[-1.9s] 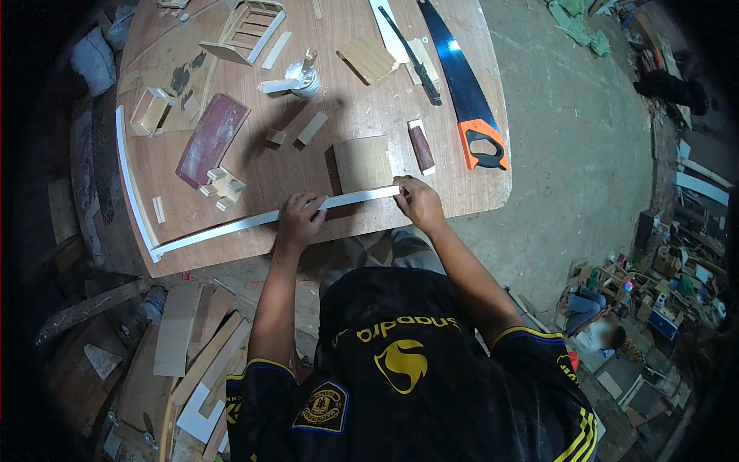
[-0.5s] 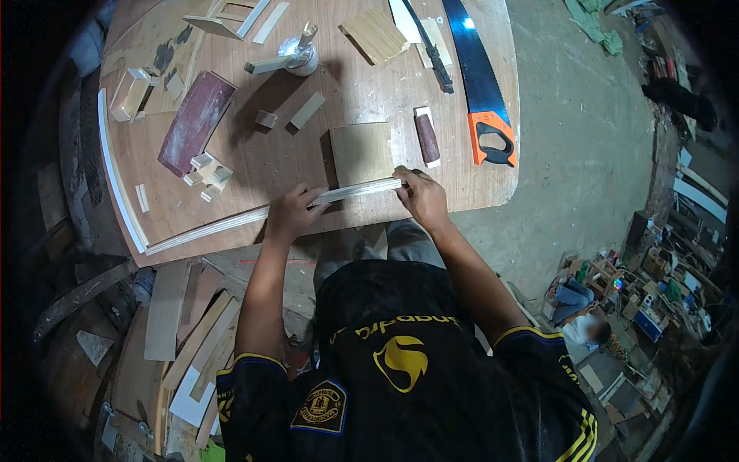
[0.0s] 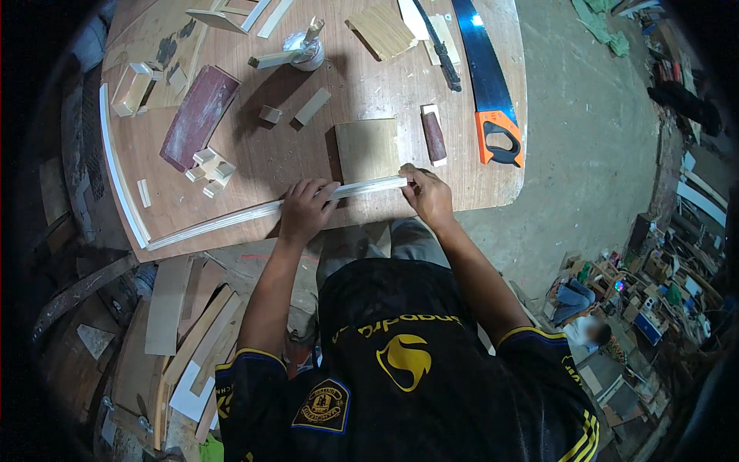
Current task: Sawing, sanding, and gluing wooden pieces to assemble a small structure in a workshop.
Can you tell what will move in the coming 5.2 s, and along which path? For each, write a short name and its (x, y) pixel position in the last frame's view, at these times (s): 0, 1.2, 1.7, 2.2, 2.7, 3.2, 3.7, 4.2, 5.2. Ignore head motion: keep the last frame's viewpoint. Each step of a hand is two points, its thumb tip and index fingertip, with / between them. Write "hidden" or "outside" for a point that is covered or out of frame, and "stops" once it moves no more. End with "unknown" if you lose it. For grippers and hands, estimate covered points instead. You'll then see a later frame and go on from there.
bundle of long white wooden strips: (275, 208) (265, 195) (275, 202) (273, 195) (273, 190) (272, 188) (272, 190) (270, 190) (279, 186)

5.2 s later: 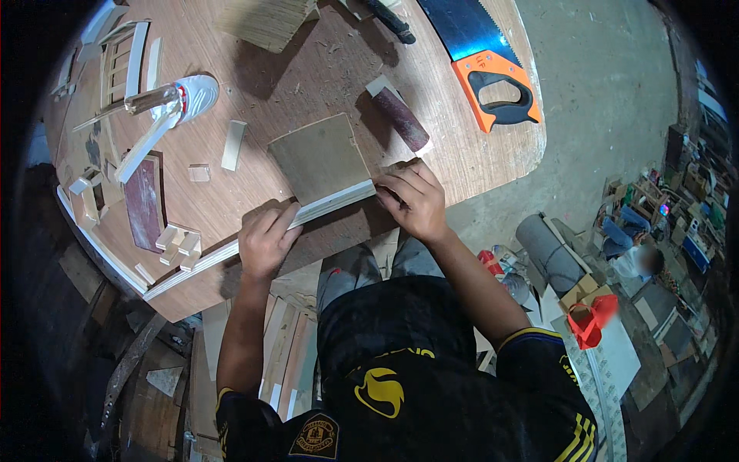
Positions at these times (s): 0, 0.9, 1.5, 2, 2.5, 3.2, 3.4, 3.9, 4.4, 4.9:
bundle of long white wooden strips: (240, 245) (241, 247) (251, 273) (257, 292) (278, 262) (272, 266) (271, 266) (271, 266) (274, 264) (276, 262)
small wooden assembly with four legs: (179, 246) (179, 246) (179, 246) (179, 246) (181, 243) (183, 235) (186, 230) (188, 228) (185, 235) (189, 220)
left hand: (299, 228)/(296, 207) (304, 229)/(303, 205) (327, 240)/(320, 221) (343, 254)/(333, 238) (206, 231)/(181, 235) (212, 232)/(197, 228) (214, 229)/(198, 224) (216, 227)/(201, 223) (214, 232)/(196, 230) (219, 226)/(191, 223)
right hand: (381, 191)/(381, 177) (389, 194)/(384, 177) (402, 203)/(399, 188) (374, 233)/(371, 218) (383, 227)/(370, 210) (385, 231)/(382, 216) (384, 231)/(379, 216) (383, 232)/(376, 216) (382, 233)/(375, 215) (384, 233)/(380, 219)

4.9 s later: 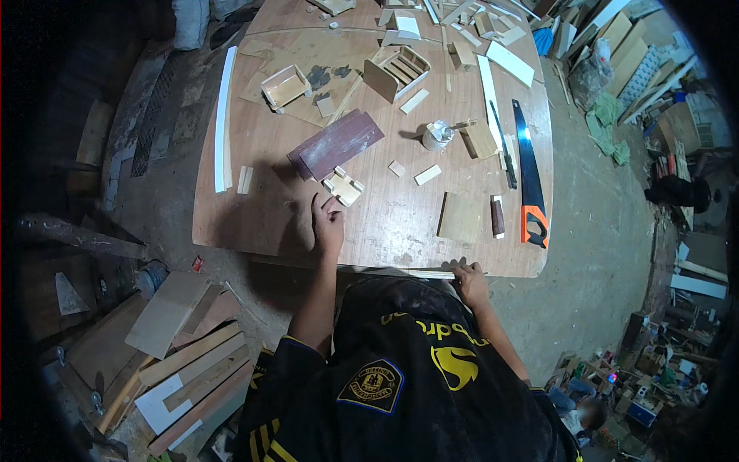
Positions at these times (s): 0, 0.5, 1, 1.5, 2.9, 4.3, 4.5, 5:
bundle of long white wooden strips: (351, 269) (376, 271) (372, 273) (372, 272) (379, 228) stops
small wooden assembly with four legs: (343, 186) (358, 175) (358, 166) (355, 156) (341, 125) stops
large maroon sanding block: (335, 144) (336, 145) (336, 145) (333, 138) (312, 109) stops
left hand: (338, 212)/(318, 192) (360, 204)/(335, 187) (358, 194)/(332, 184) (355, 181)/(326, 174) (378, 237)/(381, 223) (417, 250)/(426, 239) stops
right hand: (449, 281)/(451, 271) (451, 285)/(452, 274) (456, 286)/(456, 276) (457, 290)/(459, 281) (471, 248)/(471, 238) (468, 255)/(471, 247) stops

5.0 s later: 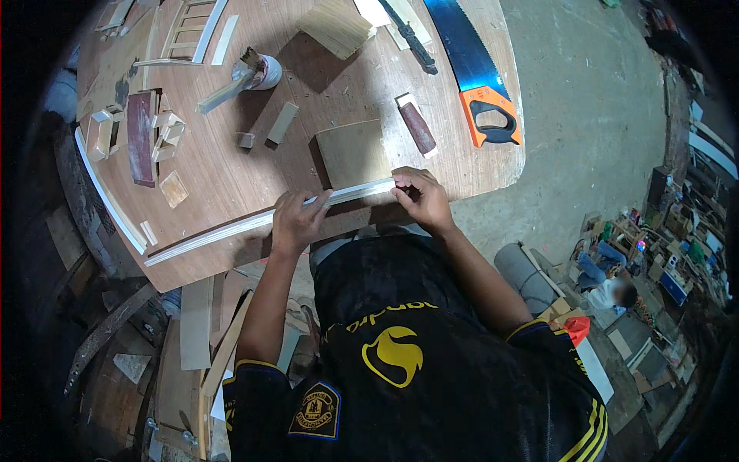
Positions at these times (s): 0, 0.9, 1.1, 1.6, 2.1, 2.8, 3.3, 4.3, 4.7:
bundle of long white wooden strips: (268, 218) (267, 216) (266, 217) (266, 216) (263, 242) (288, 297) (316, 289) (441, 165) (449, 164)
handsaw with orange handle: (473, 64) (473, 64) (473, 64) (473, 64) (473, 64) (465, 56) (544, 167) (614, 205) (599, 196)
left hand: (324, 209)/(329, 190) (326, 206)/(328, 190) (330, 205)/(328, 190) (334, 202)/(328, 189) (338, 220)/(328, 204) (354, 254)/(341, 237) (392, 259)/(385, 244) (510, 156)/(516, 144) (506, 154)/(515, 143)
right hand: (396, 192)/(397, 177) (397, 190)/(398, 175) (397, 190)/(398, 175) (396, 188)/(396, 174) (408, 196)/(409, 180) (474, 131)/(472, 114) (533, 186)/(539, 184) (588, 235)/(589, 233) (572, 231)/(575, 226)

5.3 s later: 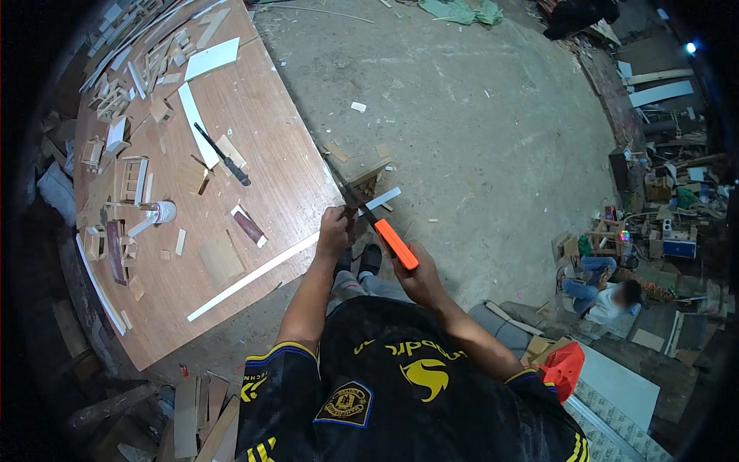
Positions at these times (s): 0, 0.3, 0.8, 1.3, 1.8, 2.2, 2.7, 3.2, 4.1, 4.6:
handsaw with orange handle: (367, 214) (361, 210) (359, 209) (352, 202) (353, 199) (358, 208) (405, 270) (382, 247) (363, 200) (380, 221)
right hand: (395, 260)/(402, 256) (391, 260)/(397, 253) (385, 253)/(392, 245) (379, 247)/(384, 239) (379, 244)/(385, 237) (388, 265)/(393, 255) (446, 361)/(452, 349) (420, 319)/(422, 307) (391, 251)/(398, 239) (420, 303)/(425, 290)

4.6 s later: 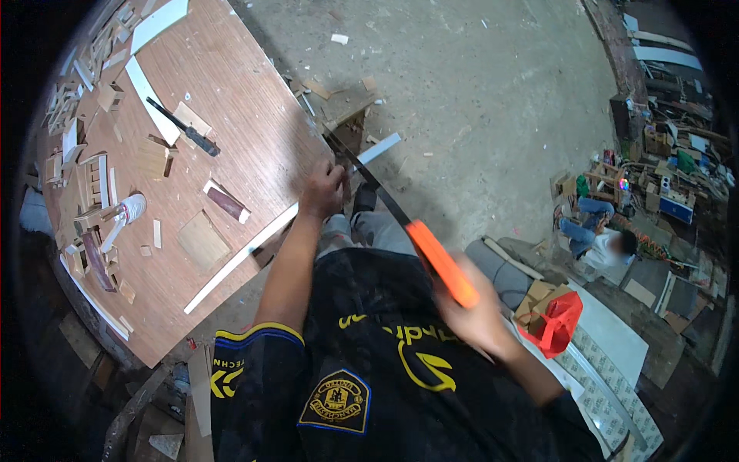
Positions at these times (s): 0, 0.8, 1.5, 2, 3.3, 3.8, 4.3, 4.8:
handsaw with orange handle: (393, 206) (363, 163) (364, 169) (409, 217) (398, 202) (352, 148) (390, 192) (413, 217)
right hand: (437, 285)/(443, 271) (400, 228)/(407, 214) (405, 232)/(407, 218) (464, 291)/(469, 275) (457, 274)/(458, 257) (385, 188)/(386, 173) (442, 255)/(440, 241) (471, 298)/(474, 283)

